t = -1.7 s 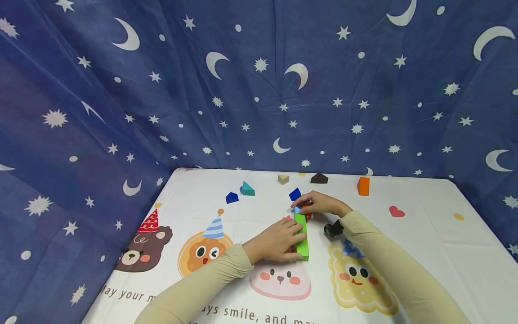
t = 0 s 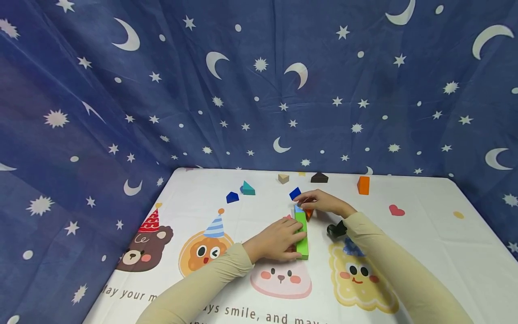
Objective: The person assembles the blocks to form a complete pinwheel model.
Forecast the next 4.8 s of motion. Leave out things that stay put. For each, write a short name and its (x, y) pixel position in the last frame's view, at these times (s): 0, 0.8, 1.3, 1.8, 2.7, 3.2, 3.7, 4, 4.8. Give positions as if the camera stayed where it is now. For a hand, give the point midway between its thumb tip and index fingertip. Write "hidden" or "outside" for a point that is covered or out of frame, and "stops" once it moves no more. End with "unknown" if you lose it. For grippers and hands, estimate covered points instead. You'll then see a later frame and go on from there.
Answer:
right hand: (297, 204) (309, 211) (315, 205) (312, 207) (313, 208) (303, 209) (298, 211) stops

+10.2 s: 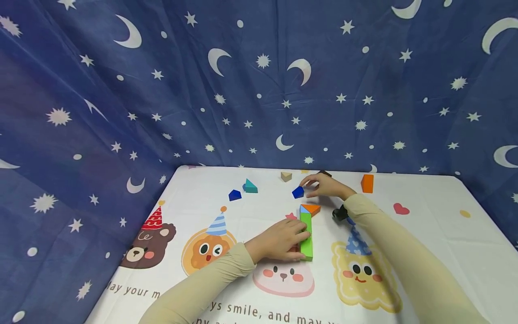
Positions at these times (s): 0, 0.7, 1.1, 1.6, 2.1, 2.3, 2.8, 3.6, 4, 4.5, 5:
dark blue triangular block: (298, 193) (301, 193) (312, 198) (317, 196) (314, 198) (314, 198) (309, 200) (305, 201) stops
right hand: (303, 192) (304, 190) (315, 193) (321, 198) (319, 200) (316, 197) (309, 199) (303, 200) stops

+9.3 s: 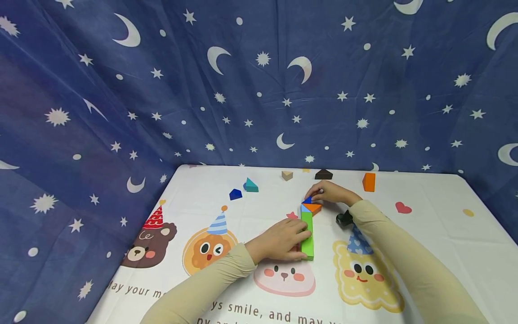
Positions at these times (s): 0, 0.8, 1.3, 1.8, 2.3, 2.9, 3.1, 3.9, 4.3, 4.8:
dark brown triangular block: (323, 175) (323, 175) (323, 175) (322, 175) (322, 175) (314, 185) (310, 187) (303, 193) stops
right hand: (307, 199) (308, 200) (317, 179) (328, 171) (327, 176) (318, 182) (314, 183) (307, 189) (303, 188) (302, 190)

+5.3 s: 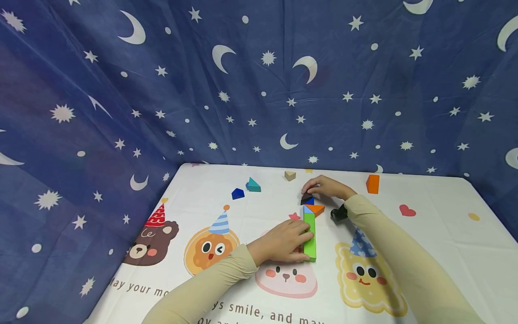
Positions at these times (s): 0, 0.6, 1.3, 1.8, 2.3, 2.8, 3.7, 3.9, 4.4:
right hand: (304, 193) (303, 193) (303, 194) (303, 190) (303, 193) (306, 192) (308, 195) (308, 195) (315, 192)

